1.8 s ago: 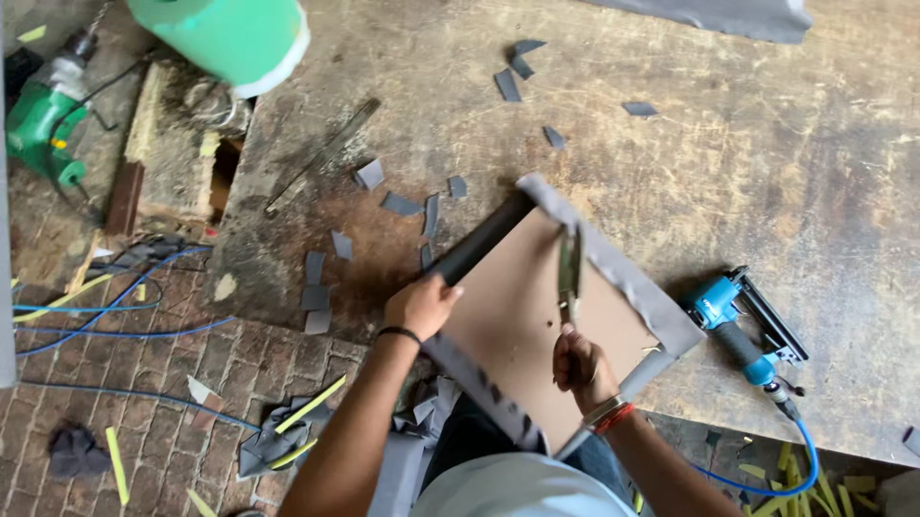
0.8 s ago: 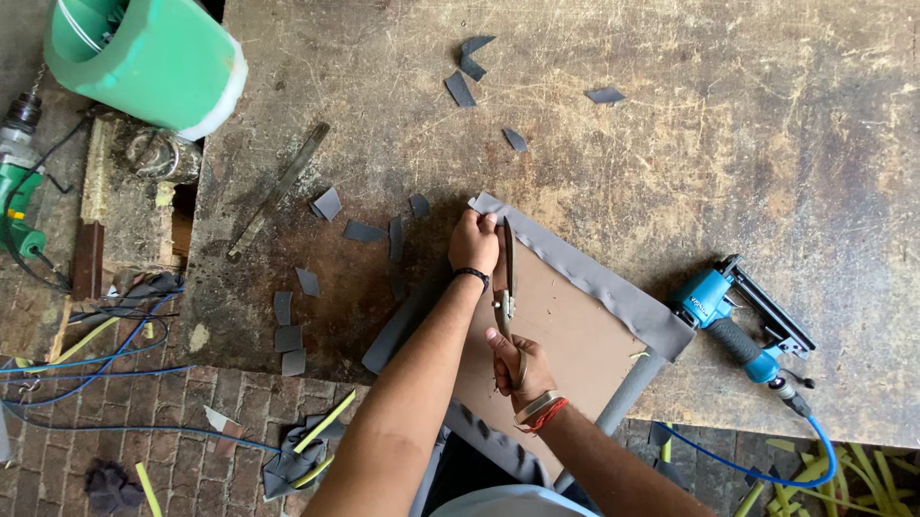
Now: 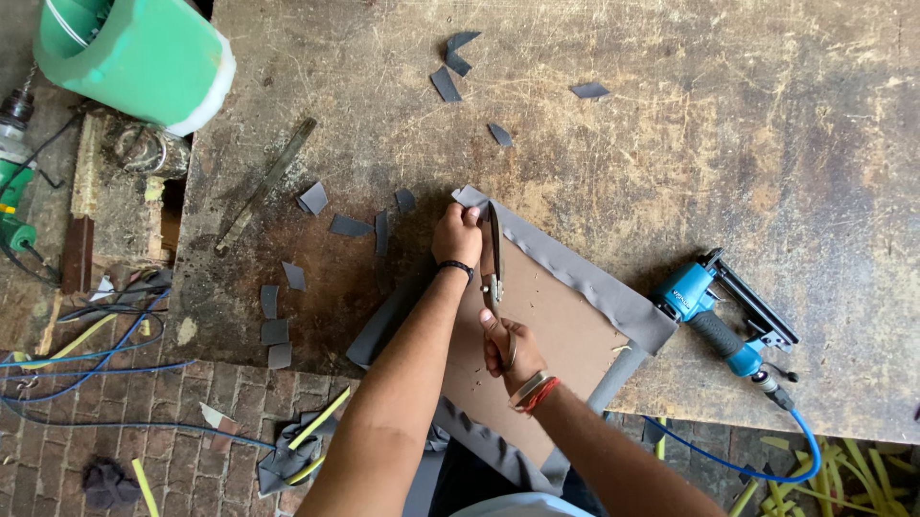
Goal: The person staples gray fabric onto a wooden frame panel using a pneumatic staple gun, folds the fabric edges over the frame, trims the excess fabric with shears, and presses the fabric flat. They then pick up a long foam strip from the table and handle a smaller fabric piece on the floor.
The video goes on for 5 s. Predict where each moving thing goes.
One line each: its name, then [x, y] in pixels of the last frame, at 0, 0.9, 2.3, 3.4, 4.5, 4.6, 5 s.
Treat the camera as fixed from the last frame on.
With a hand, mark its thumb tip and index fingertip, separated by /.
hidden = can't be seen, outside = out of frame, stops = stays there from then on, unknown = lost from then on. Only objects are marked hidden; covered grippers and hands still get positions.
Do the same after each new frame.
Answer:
wooden panel covered in gray fabric: [520, 335] [496, 384] [467, 274] [455, 264] [448, 264] [431, 265] [428, 273]
large metal shears: [494, 289] [597, 297] [545, 339] [392, 350] [413, 329] [434, 300] [343, 256]
left hand: [475, 207]/[468, 213] [542, 260]/[533, 261] [362, 228]/[332, 205] [323, 310]/[334, 305] [304, 313]/[309, 305] [292, 324]/[257, 303] [274, 267]/[276, 267]
right hand: [481, 312]/[491, 340] [631, 317]/[620, 350] [580, 382]/[608, 395] [403, 381]/[443, 386] [434, 368]/[470, 362] [461, 342]/[488, 321] [380, 264]/[365, 224]

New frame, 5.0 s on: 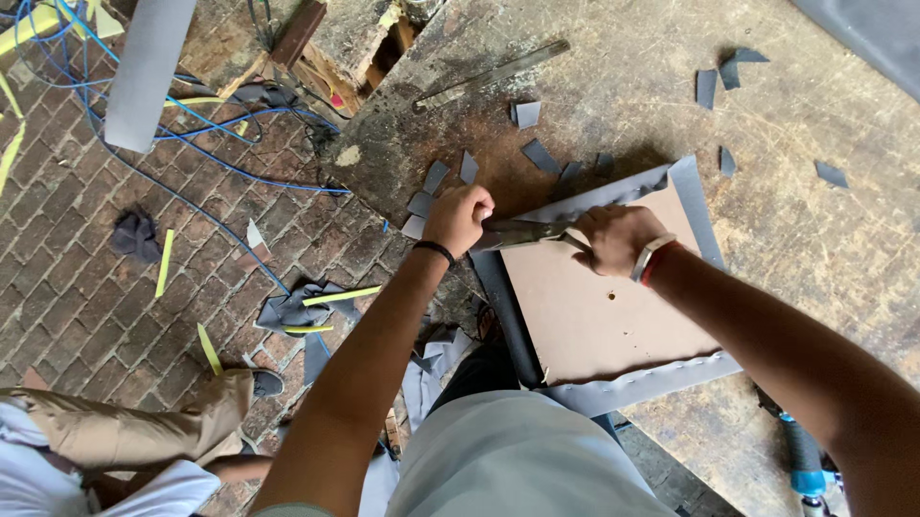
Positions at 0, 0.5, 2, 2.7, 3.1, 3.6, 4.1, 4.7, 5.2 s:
wooden panel covered in gray fabric: [607, 287] [606, 283] [623, 281] [594, 258] [583, 254] [582, 245] [580, 236] stops
large metal shears: [546, 231] [549, 223] [623, 274] [628, 314] [563, 259] [548, 232] [537, 223] [538, 311] [495, 289]
left hand: [487, 205]/[489, 206] [486, 210]/[484, 211] [601, 377]/[582, 307] [464, 279]/[460, 256] [464, 270]/[456, 262] [461, 255]/[456, 246] [459, 245]/[452, 242] [421, 282]/[418, 277] [419, 289]/[417, 286]
right hand: [574, 257]/[579, 218] [576, 242]/[588, 209] [626, 319]/[654, 344] [660, 370]/[669, 343] [596, 298]/[612, 269] [579, 243]/[584, 223] [563, 231]/[569, 207] [571, 320]/[594, 341] [496, 311]/[527, 320]

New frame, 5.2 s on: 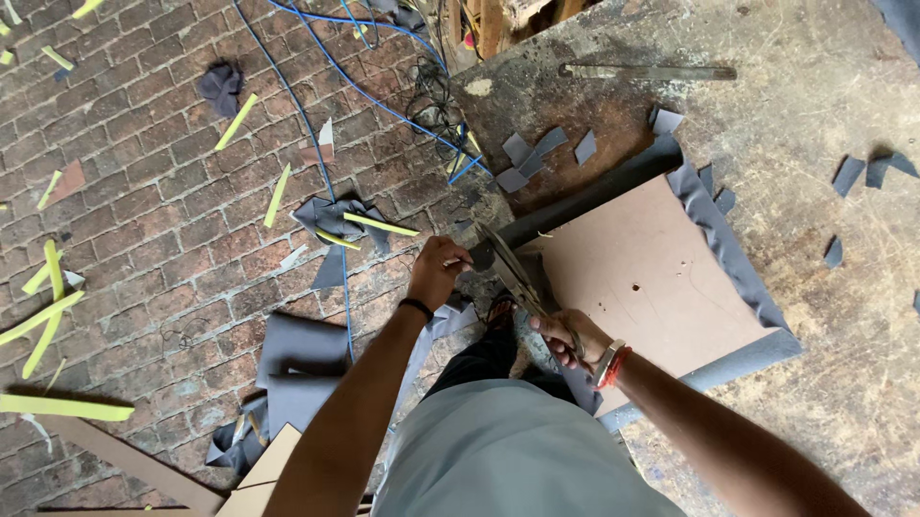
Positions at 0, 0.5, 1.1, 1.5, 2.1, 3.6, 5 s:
wooden panel covered in gray fabric: [643, 280] [643, 280] [637, 300] [801, 391] [841, 441] [815, 442] [814, 425]
large metal shears: [529, 297] [538, 203] [550, 128] stops
left hand: [465, 265]/[466, 261] [435, 249]/[405, 225] [546, 251]/[545, 253] [739, 423]/[803, 371] [843, 427]/[862, 368] [786, 434]/[802, 356] outside
right hand: [532, 318]/[556, 338] [531, 228]/[530, 243] [603, 275]/[605, 264] [824, 411]/[765, 391] [848, 426]/[829, 413] [825, 512]/[815, 504] outside

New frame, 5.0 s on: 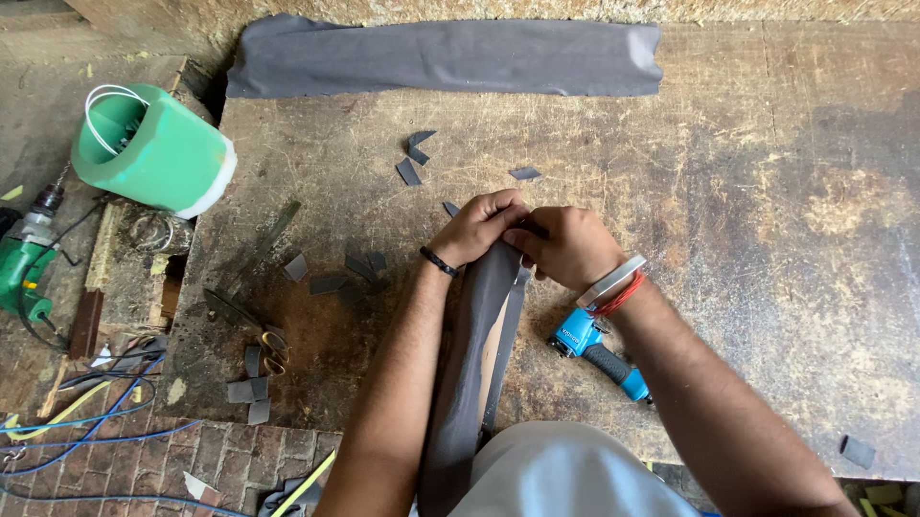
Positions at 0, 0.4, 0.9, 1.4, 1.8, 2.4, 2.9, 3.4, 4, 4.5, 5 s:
wooden panel covered in gray fabric: [477, 352] [480, 349] [456, 333] [484, 345] [486, 345] [482, 349] [487, 358] [490, 366] [505, 348] [634, 272] [594, 256]
blue pneumatic staple gun: [604, 352] [604, 352] [604, 352] [630, 332] [631, 267] [574, 309] [588, 277] [573, 323] [601, 321] [659, 342] [659, 342]
left hand: [523, 210]/[516, 225] [522, 220]/[519, 227] [463, 209]/[450, 205] [515, 233]/[493, 204] [519, 238]/[495, 209] [497, 267]/[485, 215] [504, 295]/[496, 221] [501, 359]/[486, 264] [491, 346]/[495, 272] [551, 345]/[552, 281] [514, 322]/[507, 287]
right hand: [511, 235]/[520, 239] [531, 228]/[527, 249] [469, 213]/[463, 229] [599, 353]/[616, 319] [587, 284]/[588, 271] [562, 335]/[572, 325] [588, 304]/[592, 292] [573, 346]/[582, 337] [598, 351]/[615, 328] [585, 367]/[584, 335] [523, 302]/[520, 302]

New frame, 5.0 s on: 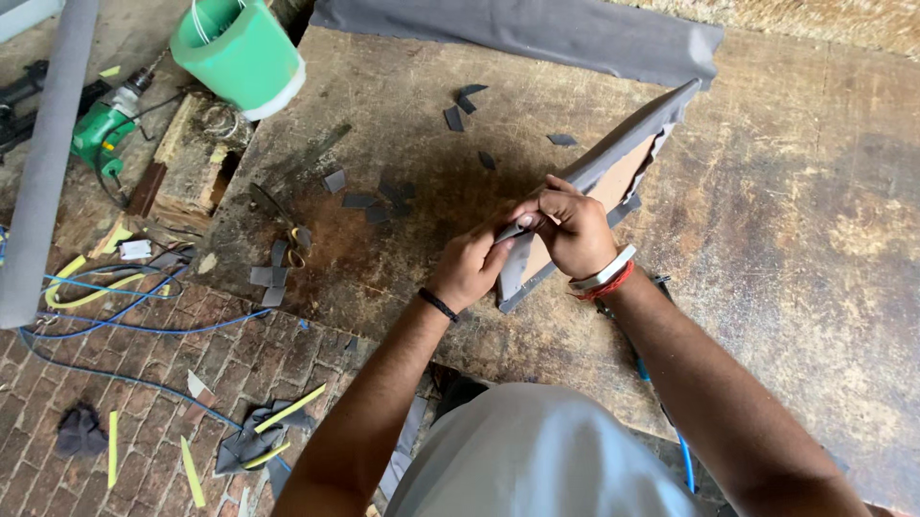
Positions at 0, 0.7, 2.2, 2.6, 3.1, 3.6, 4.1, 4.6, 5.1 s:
wooden panel covered in gray fabric: [597, 187] [557, 184] [569, 194] [573, 193] [582, 188] [581, 186] [581, 188] [579, 192] [600, 193]
blue pneumatic staple gun: [650, 323] [650, 323] [540, 278] [575, 267] [587, 256] [622, 219] [581, 245] [560, 269] [648, 311]
left hand: [510, 243]/[511, 210] [471, 227]/[472, 176] [493, 255]/[498, 186] [504, 195]/[529, 165] [534, 214]/[554, 156] [534, 214]/[567, 152] [535, 245]/[554, 154] [522, 196]/[540, 172] [538, 272]/[540, 205]
right hand: [521, 216]/[518, 214] [497, 228]/[487, 235] [524, 297]/[534, 284] [559, 286]/[571, 270] [570, 271]/[587, 264] [603, 237]/[619, 210] [564, 262]/[579, 251] [544, 285]/[562, 282] [620, 318]/[647, 295]

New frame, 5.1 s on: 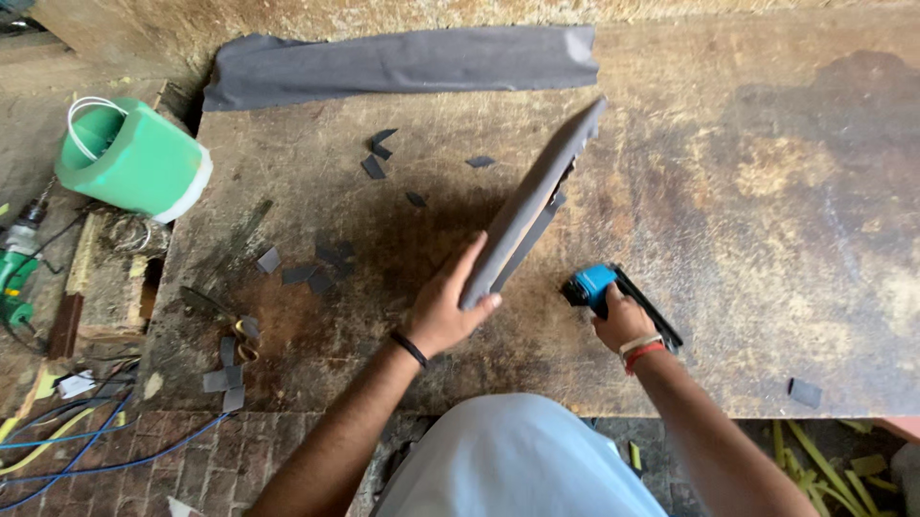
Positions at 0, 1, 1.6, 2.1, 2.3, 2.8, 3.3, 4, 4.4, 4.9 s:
wooden panel covered in gray fabric: [532, 208] [488, 223] [496, 232] [481, 232] [482, 238] [494, 242] [497, 248] [497, 310] [523, 320] [526, 316]
blue pneumatic staple gun: [612, 302] [636, 289] [636, 289] [636, 289] [631, 295] [609, 281] [580, 256] [625, 308] [637, 299] [637, 299]
left hand: [497, 301]/[480, 234] [443, 241]/[421, 229] [483, 196]/[486, 180] [481, 236]/[454, 203] [480, 241]/[453, 205] [488, 253]/[466, 202] [491, 258]/[476, 195] [515, 172]/[540, 164] [557, 191]/[582, 195] [568, 192]/[577, 193]
right hand: [590, 316]/[607, 285] [546, 221]/[562, 217] [518, 215]/[511, 229] [505, 223]/[499, 242] [585, 314]/[626, 270] [590, 305]/[616, 282] [560, 278]/[560, 266] [588, 296]/[599, 274] [611, 218]/[596, 219] [600, 216]/[591, 193]

